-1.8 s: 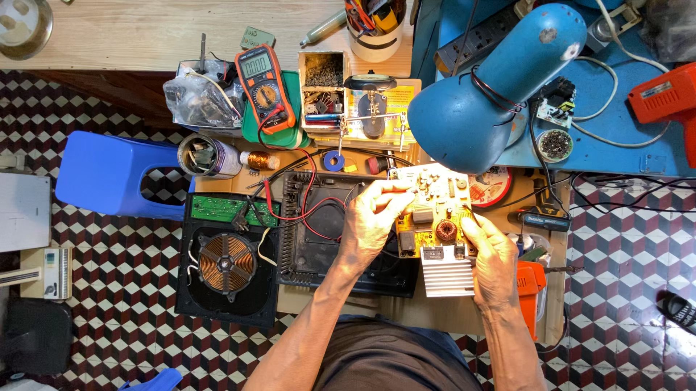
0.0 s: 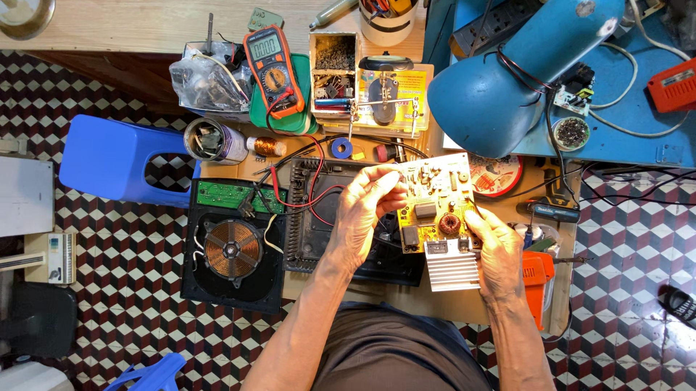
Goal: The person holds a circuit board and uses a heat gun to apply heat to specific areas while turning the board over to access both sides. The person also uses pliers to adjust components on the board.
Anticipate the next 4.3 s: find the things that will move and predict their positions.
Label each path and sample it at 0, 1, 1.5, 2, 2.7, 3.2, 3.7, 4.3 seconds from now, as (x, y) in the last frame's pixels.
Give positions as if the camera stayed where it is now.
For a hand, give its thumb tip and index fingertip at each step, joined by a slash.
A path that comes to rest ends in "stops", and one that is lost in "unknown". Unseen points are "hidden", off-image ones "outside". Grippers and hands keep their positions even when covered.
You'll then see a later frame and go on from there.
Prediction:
left hand: (392, 177)/(395, 173) (411, 189)/(409, 179) (412, 200)/(411, 191) (396, 211)/(392, 201) (402, 214)/(402, 200) (406, 221)/(407, 199) (409, 221)/(410, 199) (430, 212)/(431, 197)
right hand: (470, 215)/(464, 200) (466, 215)/(457, 202) (463, 216)/(453, 204) (448, 229)/(445, 216) (485, 204)/(460, 198) (486, 213)/(465, 194) (482, 215)/(461, 195) (478, 214)/(456, 193)

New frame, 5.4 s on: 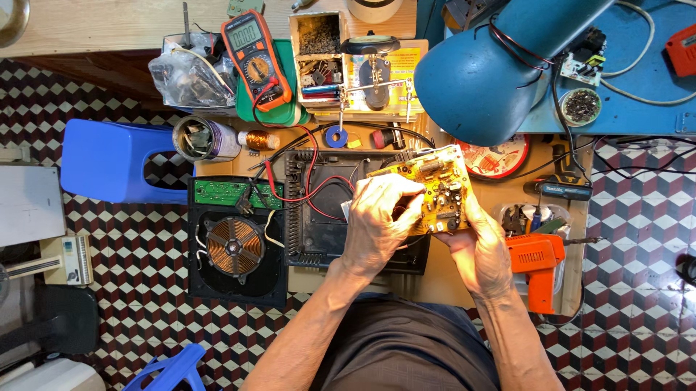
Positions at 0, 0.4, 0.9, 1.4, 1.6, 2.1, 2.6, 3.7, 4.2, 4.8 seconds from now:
left hand: (422, 202)/(417, 188) (420, 203)/(420, 186) (422, 203)/(422, 188) (418, 200)/(417, 187) (417, 199)/(417, 187) (418, 198)/(419, 186) (425, 181)/(426, 169) stops
right hand: (473, 199)/(450, 182) (470, 199)/(446, 184) (467, 199)/(444, 183) (465, 199)/(440, 187) (464, 200)/(439, 188) (465, 196)/(439, 185) (473, 179)/(448, 168) (466, 180)/(443, 171) stops

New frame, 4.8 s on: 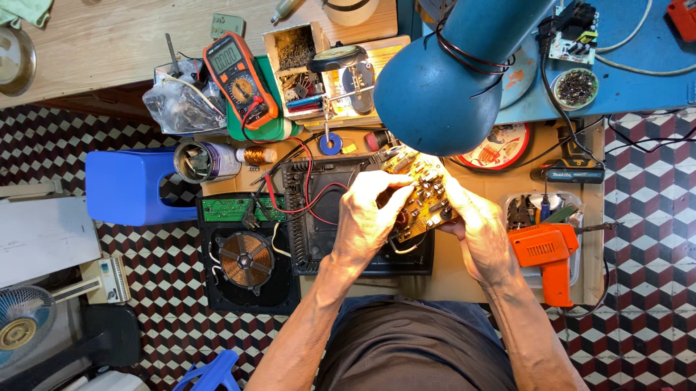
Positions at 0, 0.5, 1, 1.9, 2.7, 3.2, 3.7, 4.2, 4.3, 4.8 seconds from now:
yellow and green circuit board with heatsink: (415, 199) (413, 197) (415, 200) (419, 212) (419, 214) (412, 218) (384, 238) stops
tiny electronic component: hidden hidden hidden hidden hidden hidden (436, 173) (435, 181) (437, 183) (438, 188)
left hand: (407, 191)/(406, 179) (405, 194)/(402, 183) (413, 188)/(404, 173) (423, 180)/(416, 162) (421, 181)/(417, 162) (415, 181)/(417, 164) (421, 186)/(428, 171) (422, 192)/(427, 177) (423, 192)/(427, 177) (425, 196)/(432, 183)
right hand: (455, 187)/(433, 176) (453, 195)/(430, 186) (462, 191)/(440, 182) (461, 196)/(440, 189) (462, 197)/(439, 190) (438, 193)/(425, 192) (456, 180)/(452, 164) (451, 188)/(448, 173) (453, 188)/(450, 173) (455, 193)/(453, 178)

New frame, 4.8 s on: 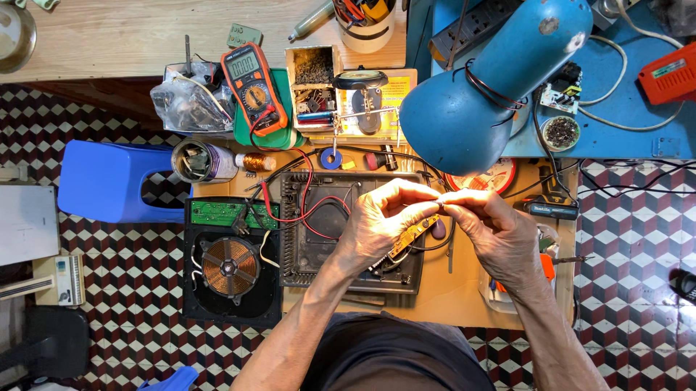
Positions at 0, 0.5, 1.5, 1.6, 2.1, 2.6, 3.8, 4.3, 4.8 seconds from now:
yellow and green circuit board with heatsink: (407, 237) (407, 237) (407, 237) (407, 237) (407, 237) (407, 237) (409, 206) (437, 150) (431, 139)
tiny electronic component: (440, 204) (442, 209) (446, 211) (446, 211) (446, 212) (352, 188) hidden hidden hidden
left hand: (431, 209)/(436, 199) (432, 214)/(438, 202) (435, 216)/(444, 207) (436, 216)/(445, 207) (437, 216)/(445, 207) (348, 199)/(350, 186) (369, 260)/(376, 250) (406, 195)/(404, 180) (426, 186)/(424, 174)
right hand: (454, 210)/(453, 196) (456, 215)/(454, 202) (458, 218)/(462, 205) (458, 218)/(462, 204) (457, 218)/(462, 206) (436, 216)/(440, 202) (475, 197)/(464, 186) (498, 172)/(485, 162) (493, 171)/(482, 168)

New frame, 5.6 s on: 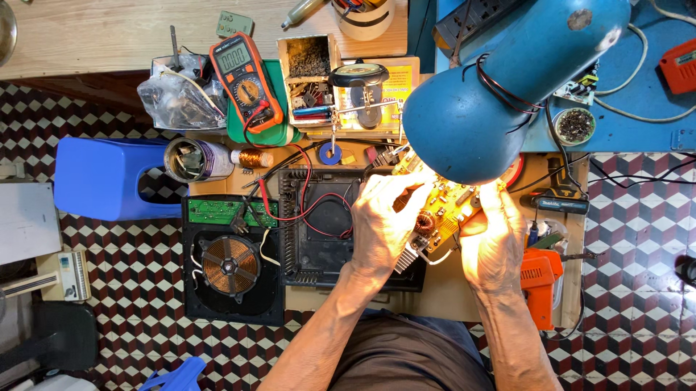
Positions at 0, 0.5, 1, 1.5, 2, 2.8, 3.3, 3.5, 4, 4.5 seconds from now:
yellow and green circuit board with heatsink: (431, 211) (425, 210) (420, 205) (431, 206) (457, 203) (459, 192) (443, 201) (442, 205) (441, 206) (442, 212)
left hand: (426, 191)/(422, 178) (420, 195)/(417, 181) (419, 196)/(416, 182) (419, 196)/(416, 185) (418, 197)/(416, 182) (416, 197)/(415, 184) (409, 203)/(410, 191) (408, 203)/(410, 191) (403, 203)/(407, 187) (405, 202)/(402, 190)
right hand: (490, 184)/(482, 170) (482, 188)/(472, 168) (478, 188)/(465, 167) (475, 189)/(464, 176) (472, 193)/(461, 181) (466, 193)/(451, 179) (460, 199)/(445, 184) (459, 199)/(443, 182) (457, 200)/(440, 185) (455, 199)/(438, 184)

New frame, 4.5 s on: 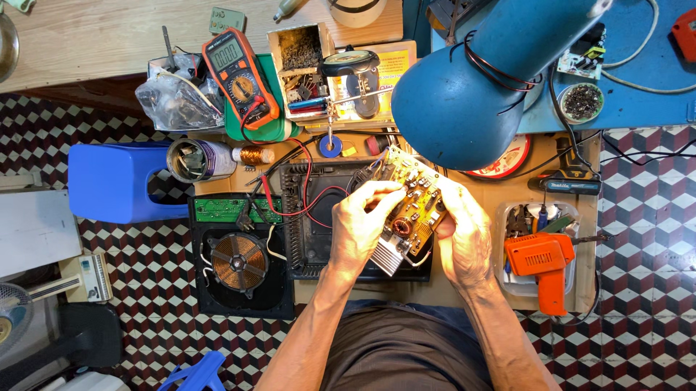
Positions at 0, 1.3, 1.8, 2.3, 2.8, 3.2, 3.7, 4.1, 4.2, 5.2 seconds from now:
yellow and green circuit board with heatsink: (409, 211) (403, 215) (367, 219) (347, 225) (348, 232) (387, 223) (425, 191) (419, 176) (418, 174) (409, 183)
left hand: (400, 196)/(397, 185) (390, 209)/(382, 193) (349, 219)/(362, 210) (337, 226)/(335, 215) (332, 231)/(333, 215) (359, 217)/(368, 202) (407, 192)/(412, 158) (399, 177)/(407, 149) (394, 175)/(405, 151) (399, 181)/(403, 157)
right hand: (450, 192)/(434, 177) (421, 217)/(417, 200) (370, 238)/(373, 217) (340, 264)/(339, 237) (361, 263)/(373, 208) (400, 274)/(409, 203) (437, 241)/(458, 168) (431, 232)/(452, 157) (427, 231)/(452, 155) (397, 237)/(446, 178)

